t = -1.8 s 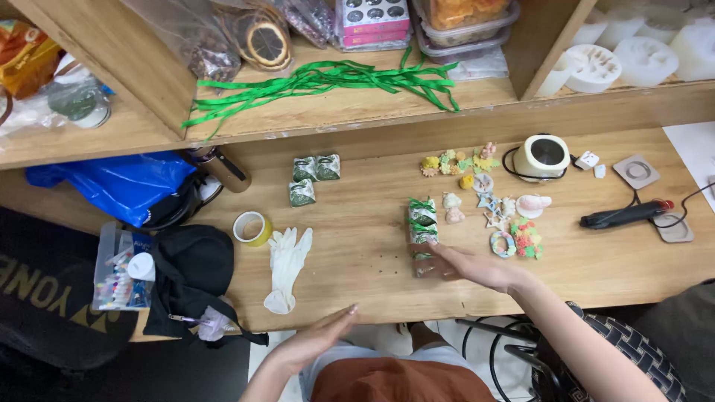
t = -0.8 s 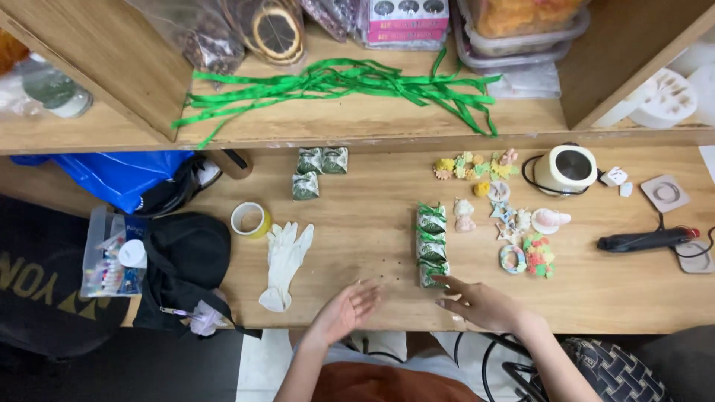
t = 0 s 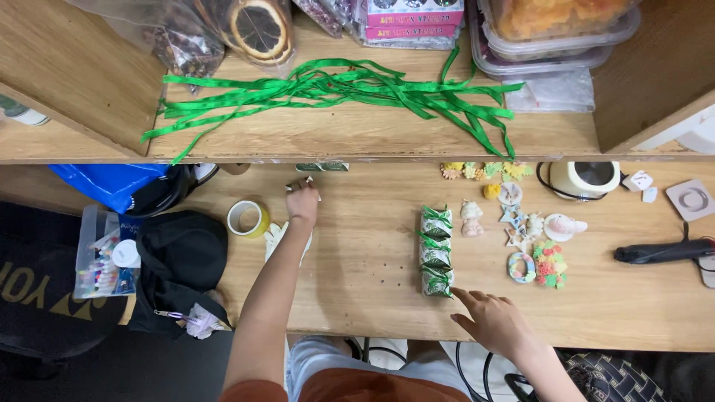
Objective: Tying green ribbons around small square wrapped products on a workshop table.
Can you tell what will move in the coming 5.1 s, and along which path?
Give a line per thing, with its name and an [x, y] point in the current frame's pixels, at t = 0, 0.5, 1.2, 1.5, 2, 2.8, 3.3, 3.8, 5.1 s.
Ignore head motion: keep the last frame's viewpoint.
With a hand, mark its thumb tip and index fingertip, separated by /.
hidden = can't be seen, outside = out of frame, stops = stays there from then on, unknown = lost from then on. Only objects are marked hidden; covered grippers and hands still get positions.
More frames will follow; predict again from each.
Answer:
small green and white gift box: [302, 185] [334, 229] [294, 325] stops
green ribbon: hidden hidden hidden hidden hidden hidden [338, 323] [362, 311] [372, 318]
left hand: [311, 196]/[311, 194] [345, 231]/[344, 223] [330, 354]/[326, 307] [298, 153]/[260, 95] [339, 87]/[323, 37] [306, 71]/[291, 16] [369, 340]/[369, 380] [360, 301]/[381, 301] [355, 291]/[366, 278]
right hand: [455, 316]/[454, 285] outside/[547, 377] [369, 65]/[364, 39] [376, 70]/[394, 44] [384, 59]/[395, 53] outside/[555, 385] [378, 338]/[382, 336] [385, 347]/[391, 340] [409, 321]/[418, 300]

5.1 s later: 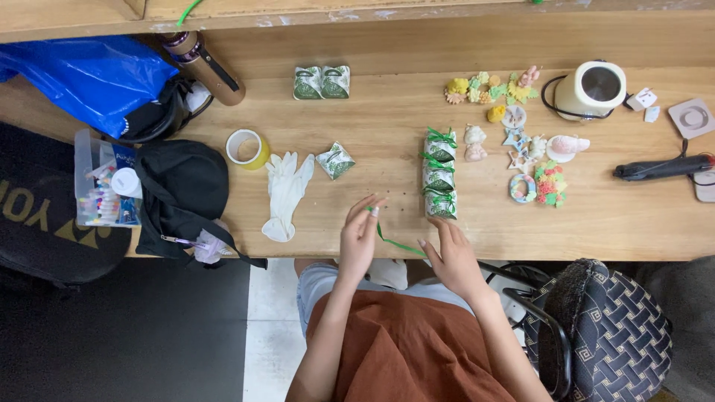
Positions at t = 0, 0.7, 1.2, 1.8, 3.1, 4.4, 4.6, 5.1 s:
small green and white gift box: [335, 161] [335, 161] [348, 175] [373, 225] [379, 228] stops
green ribbon: [390, 241] [574, 240] [456, 267] [399, 238] [386, 236] [391, 232] [398, 233] [394, 229]
left hand: [375, 212]/[385, 202] [329, 168]/[316, 143] [336, 180]/[332, 178] [378, 241]/[366, 239] [375, 235]/[371, 222] [338, 214]/[339, 219] [358, 218]/[352, 224] [398, 234]/[393, 220]
right hand: [424, 246]/[433, 227] [638, 253]/[639, 253] [454, 218]/[456, 219] [405, 232]/[406, 231] [387, 229]/[390, 224] [443, 243]/[432, 233] [436, 232]/[437, 221] [413, 227]/[415, 212]

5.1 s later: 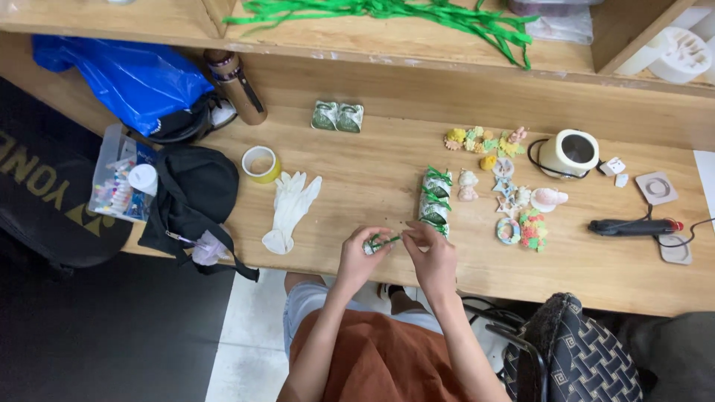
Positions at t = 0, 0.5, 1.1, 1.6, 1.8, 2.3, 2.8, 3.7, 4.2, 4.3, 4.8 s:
small green and white gift box: [373, 245] [377, 250] [382, 269] [383, 272] [388, 260] [399, 294] [392, 265] [373, 243] stops
green ribbon: [388, 241] [390, 240] [392, 255] [395, 253] [394, 252] [397, 290] [394, 266] [369, 241] [372, 248] stops
left hand: [390, 247]/[387, 234] [388, 242]/[388, 234] [388, 258]/[391, 251] [391, 253]/[392, 250] [383, 245]/[386, 239] [381, 290]/[391, 274] [389, 262]/[393, 252] [320, 246]/[321, 241] [320, 245]/[310, 237] [335, 247]/[324, 231] [371, 253]/[367, 235]
right hand: [406, 241]/[409, 227] [404, 232]/[409, 221] [398, 242]/[397, 248] [404, 246]/[414, 251] [406, 251]/[416, 259] [411, 265]/[403, 273] [398, 264]/[391, 250] [435, 248]/[434, 249] [424, 270]/[429, 255] [416, 267]/[423, 246] [384, 252]/[389, 239]

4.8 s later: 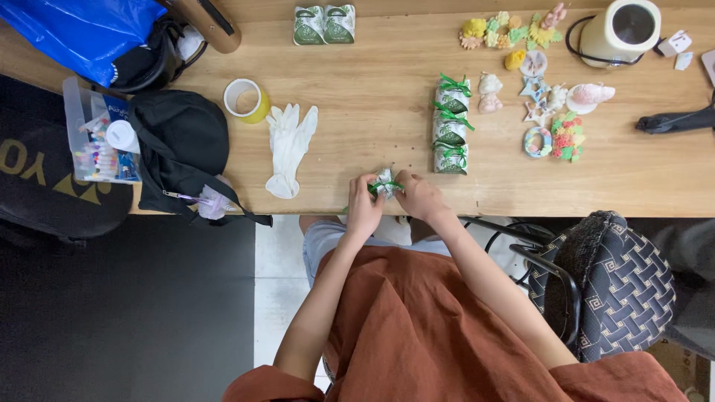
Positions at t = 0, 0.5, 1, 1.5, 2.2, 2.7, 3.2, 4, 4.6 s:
small green and white gift box: [384, 184] [388, 185] [390, 187] [396, 183] [397, 185] [398, 186] [395, 188] [397, 192] [405, 194]
green ribbon: [384, 188] [391, 188] [392, 187] [398, 178] [396, 182] [396, 188] [395, 187] [396, 197] [407, 196]
left hand: [382, 194]/[375, 176] [382, 194]/[379, 192] [377, 189]/[374, 191] [385, 178]/[388, 178] [389, 179]/[391, 174] [388, 181]/[377, 177] [385, 180]/[388, 174] [395, 197]/[393, 192] [406, 196]/[405, 190]
right hand: [396, 190]/[401, 175] [401, 191]/[409, 184] [406, 185]/[410, 187] [411, 175]/[409, 181] [409, 180]/[406, 176] [407, 183]/[408, 166] [405, 180]/[401, 177] [401, 177]/[403, 186] [405, 184]/[405, 187]

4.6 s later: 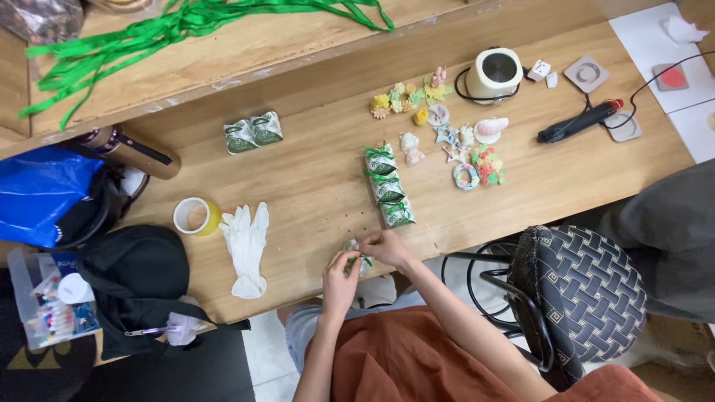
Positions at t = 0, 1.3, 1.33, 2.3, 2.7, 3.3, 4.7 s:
green ribbon: [362, 259] [352, 257] [353, 258] [345, 257] stops
left hand: [359, 259]/[357, 254] [347, 253]/[344, 253] [346, 253]/[344, 253] [341, 256]/[342, 253] [346, 257]/[345, 255] [350, 261]/[348, 261] [348, 266]/[342, 256]
right hand: [359, 248]/[360, 250] [353, 245]/[357, 244] [353, 245]/[357, 244] [355, 245]/[356, 244] [353, 247]/[353, 246] [356, 252]/[356, 249] [356, 280]/[343, 247]

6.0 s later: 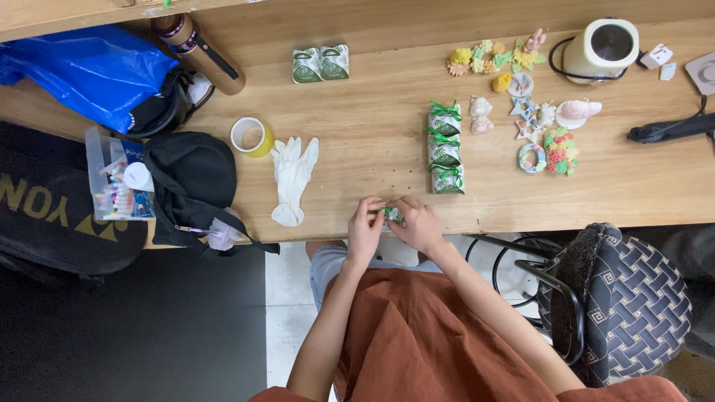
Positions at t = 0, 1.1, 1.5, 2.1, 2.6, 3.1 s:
small green and white gift box: [392, 214] [392, 219] [392, 215] [391, 208] [385, 159] [395, 128]
green ribbon: [388, 211] [391, 216] [388, 212] [391, 203] [386, 154] [395, 123]
left hand: [382, 211]/[377, 198] [384, 213]/[384, 209] [378, 214]/[379, 211] [400, 238]/[361, 204] [393, 176]/[375, 157] [382, 137]/[385, 113]
right hand: [389, 222]/[390, 206] [395, 214]/[394, 206] [410, 212]/[414, 212] [418, 233]/[422, 215] [438, 261]/[432, 233] [452, 260]/[443, 239]

